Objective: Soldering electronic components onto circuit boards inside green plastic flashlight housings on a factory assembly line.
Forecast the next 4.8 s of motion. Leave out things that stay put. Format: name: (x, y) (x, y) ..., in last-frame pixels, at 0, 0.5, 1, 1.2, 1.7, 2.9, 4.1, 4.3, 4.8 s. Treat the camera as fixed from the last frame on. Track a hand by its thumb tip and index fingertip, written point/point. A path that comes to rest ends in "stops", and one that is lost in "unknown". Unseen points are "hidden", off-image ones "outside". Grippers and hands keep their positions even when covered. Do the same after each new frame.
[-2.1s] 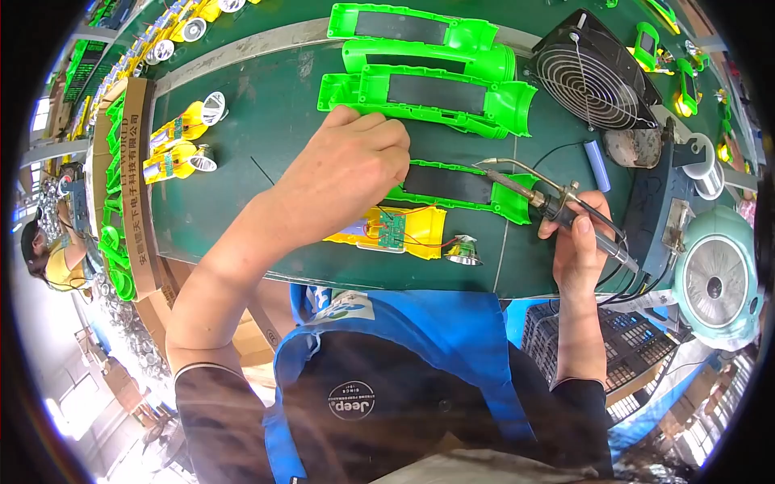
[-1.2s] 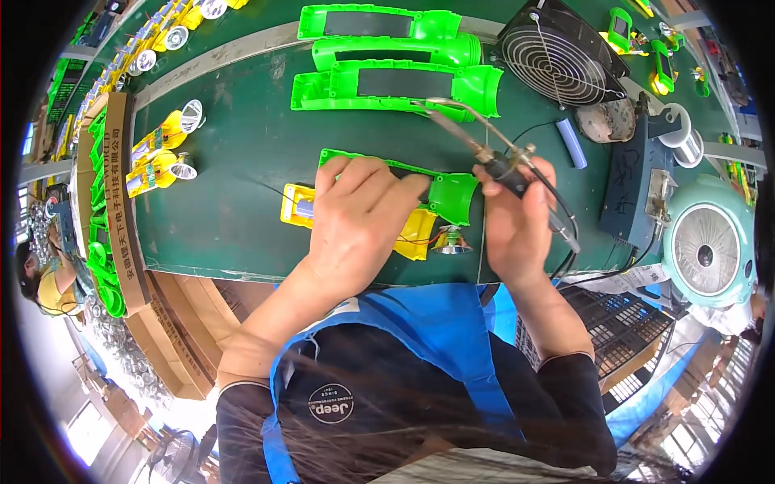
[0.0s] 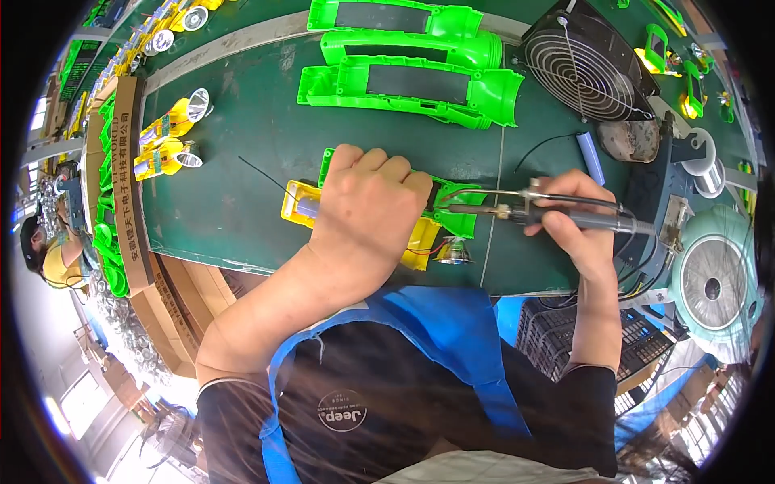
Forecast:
soldering iron with solder feeder: (547, 217) (519, 228) (551, 223) (549, 223) (515, 242) (526, 236) (519, 242) (501, 229) (469, 251)
green flashlight shell with solar panel: (408, 194) (412, 193) (401, 190) (401, 190) (401, 190) (401, 190) outside outside outside
yellow flashlight shell with circuit board: (362, 223) (362, 223) (362, 223) (362, 223) (377, 230) (378, 231) outside outside outside
green flashlight shell with solar panel: (427, 87) (427, 87) (427, 87) (427, 87) (427, 87) (427, 87) (448, 208) (433, 194) (424, 201)
left hand: (410, 196)/(407, 200) (412, 197)/(409, 197) (404, 217)/(407, 207) (266, 215)/(264, 187) (358, 238)/(360, 239) (356, 239)/(362, 239) outside outside outside
right hand: (541, 215)/(543, 197) (518, 263)/(533, 229) (568, 243)/(566, 213) (563, 241)/(565, 217) (519, 234)/(515, 224) (547, 243)/(534, 216) (510, 254)/(513, 251) (498, 251)/(496, 240) (460, 270)/(460, 262)

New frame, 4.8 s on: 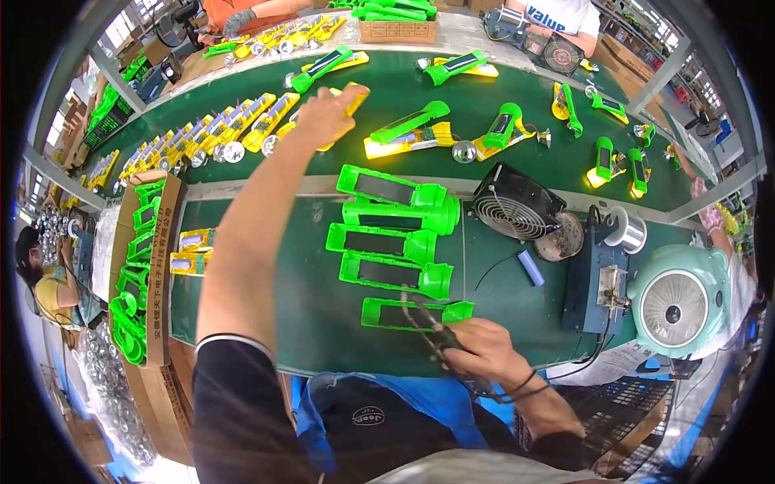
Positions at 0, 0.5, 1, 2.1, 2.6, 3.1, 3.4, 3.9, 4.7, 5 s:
soldering iron with solder feeder: (449, 342) (452, 290) (504, 351) (469, 360) (512, 328) (512, 295) (473, 314) (488, 307) (484, 308) (493, 309)
green flashlight shell with solar panel: (415, 315) (403, 287) (452, 294) (452, 294) (452, 294) (459, 297) (437, 295) (436, 304) stops
yellow flashlight shell with circuit board: (340, 114) (362, 320) (386, 327) (378, 324) (384, 324) stops
left hand: (349, 122)/(360, 96) (359, 350)/(342, 298) (384, 314)/(384, 301) (381, 329)/(381, 324) (380, 330)/(380, 325) (449, 305)/(449, 297) (376, 293)/(376, 290) (397, 298)/(395, 296) stops
right hand: (444, 357)/(444, 349) (439, 312)/(449, 286) (514, 365)/(517, 348) (458, 365)/(470, 353) (511, 344)/(523, 324) (505, 314)/(522, 290) (459, 329)/(473, 306) (479, 298)/(481, 296) (474, 304)/(477, 299) (497, 306)/(499, 299)

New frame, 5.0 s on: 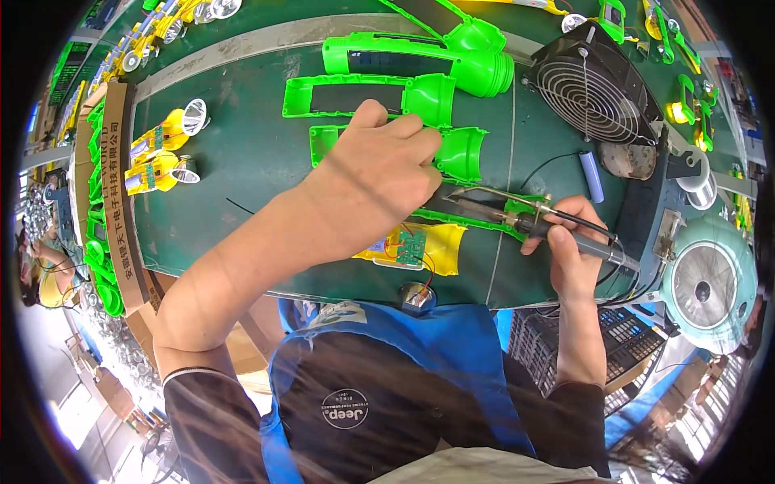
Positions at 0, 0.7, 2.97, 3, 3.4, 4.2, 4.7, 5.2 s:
soldering iron with solder feeder: (541, 229) (559, 231) (564, 239) (570, 240) (574, 231) (545, 253) (519, 258) (527, 269)
green flashlight shell with solar panel: (464, 206) (463, 200) (432, 216) stops
yellow flashlight shell with circuit board: (398, 246) (398, 246) (398, 246) (398, 246) (398, 246) (402, 267) stops
left hand: (408, 193)/(401, 194) (405, 188)/(401, 191) (435, 221)/(434, 226) (436, 220)/(435, 226) (438, 219)/(434, 224) (370, 270)/(383, 268) (388, 265)/(393, 269) (388, 265)/(395, 267)
right hand: (549, 227)/(549, 215) (572, 240)/(569, 222) (567, 235)/(565, 220) (576, 236)/(573, 222) (596, 242)/(585, 220) (565, 253)/(552, 235) (517, 251)/(516, 236) (535, 271)/(535, 251)

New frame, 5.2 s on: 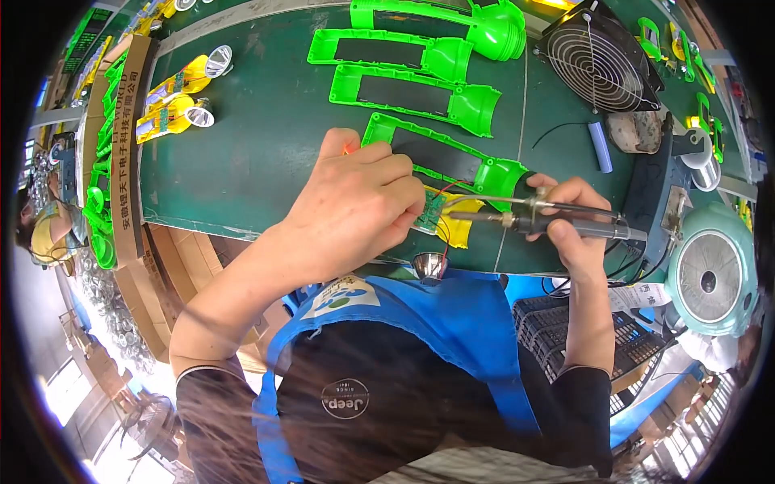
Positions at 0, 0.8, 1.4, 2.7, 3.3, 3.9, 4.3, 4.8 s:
soldering iron with solder feeder: (540, 224) (515, 128) (544, 193) (509, 188) (517, 140) (522, 225) (507, 225) (511, 235)
green flashlight shell with solar panel: (443, 157) (419, 187) outside outside outside hidden hidden hidden
yellow flashlight shell with circuit board: (415, 207) (413, 219) outside outside outside hidden hidden hidden
green flashlight shell with solar panel: (414, 97) (412, 99) (457, 163) (450, 167) (440, 117) (444, 122) stops
yellow flashlight shell with circuit board: hidden outside hidden outside (374, 171) (401, 168) (389, 167) (390, 169)
left hand: (398, 213)/(406, 211) (372, 213)/(380, 179) outside outside (361, 215)/(334, 139) (393, 168)/(393, 161) stops
right hand: (549, 224)/(547, 208) (494, 147)/(513, 113) (523, 211)/(544, 184) (490, 218)/(508, 194) (488, 154)/(517, 124) (530, 228)/(533, 216) (510, 224)/(519, 216) (497, 239)/(519, 225)

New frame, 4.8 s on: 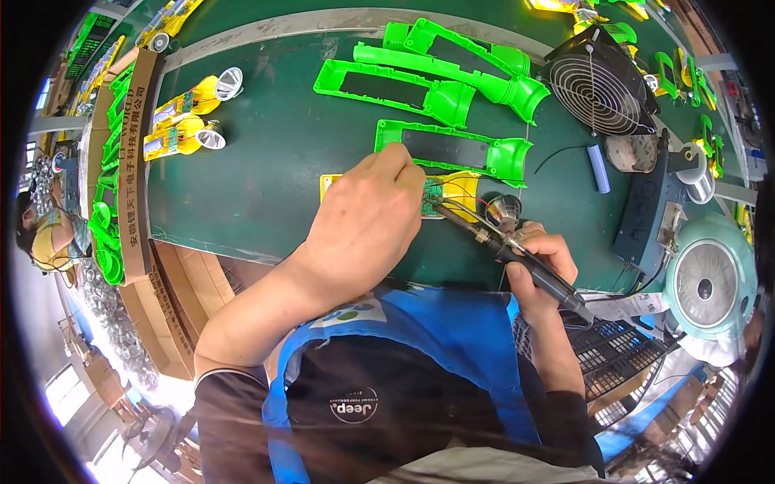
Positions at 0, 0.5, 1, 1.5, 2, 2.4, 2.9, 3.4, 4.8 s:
soldering iron with solder feeder: (515, 257) (530, 241) (574, 217) (506, 181) (529, 182) (522, 182) (553, 194) (559, 198) (557, 206)
green flashlight shell with solar panel: (452, 150) (452, 150) (452, 150) (453, 154) (456, 166) (455, 167) (463, 169) (459, 167) (438, 185)
yellow flashlight shell with circuit board: (402, 197) (403, 198) (397, 210) stops
left hand: (403, 197)/(403, 194) (402, 199)/(404, 195) (394, 202)/(401, 193) (403, 150)/(403, 147) (401, 156)/(402, 154) (405, 157)/(401, 156) (405, 154)/(400, 155) (404, 154)/(400, 158) (426, 193)/(427, 191)
right hand: (502, 261)/(522, 247) (535, 255)/(543, 238) (571, 246)/(591, 216) (486, 200)/(504, 171) (531, 169)/(528, 166) (521, 174)/(521, 171) (564, 194)/(560, 182) (570, 201)/(565, 186) (558, 196)/(553, 188)

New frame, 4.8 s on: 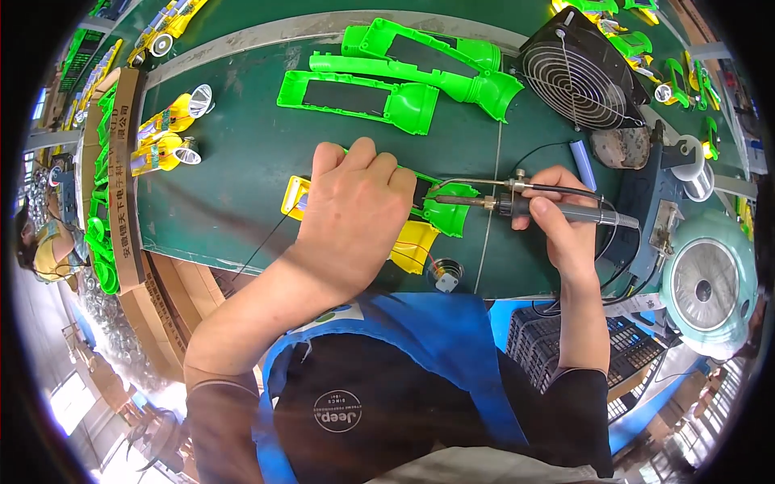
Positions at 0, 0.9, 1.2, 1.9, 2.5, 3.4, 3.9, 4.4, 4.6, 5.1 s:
soldering iron with solder feeder: (533, 208) (551, 213) (486, 230) (537, 206) (517, 222) (486, 249) (510, 229) (488, 161) (407, 145) (462, 197)
green flashlight shell with solar panel: (406, 190) (402, 196) (406, 197) (398, 179) (398, 179) (398, 179) (398, 179) (385, 213) (366, 224) outside
yellow flashlight shell with circuit board: (361, 223) (361, 223) (361, 223) (361, 223) (366, 229) (373, 236) (372, 225) (368, 241) (366, 246) outside
green flashlight shell with solar panel: (357, 99) (357, 99) (357, 99) (357, 99) (357, 99) (357, 99) (357, 99) (357, 99) (343, 98) (423, 171)
left hand: (391, 201)/(390, 198) (387, 194)/(387, 198) (396, 191)/(393, 195) (296, 258)/(295, 240) (348, 241)/(352, 228) (353, 244)/(359, 242) (354, 234)/(365, 229) (344, 225)/(344, 191) (310, 249)/(309, 230) outside
right hand: (533, 198)/(529, 189) (559, 228)/(561, 200) (471, 248)/(487, 223) (563, 226)/(551, 198) (536, 226)/(523, 205) (482, 249)/(489, 234) (523, 228)/(514, 210) (460, 179)/(472, 157) (398, 154)/(394, 136) (456, 216)/(460, 201)

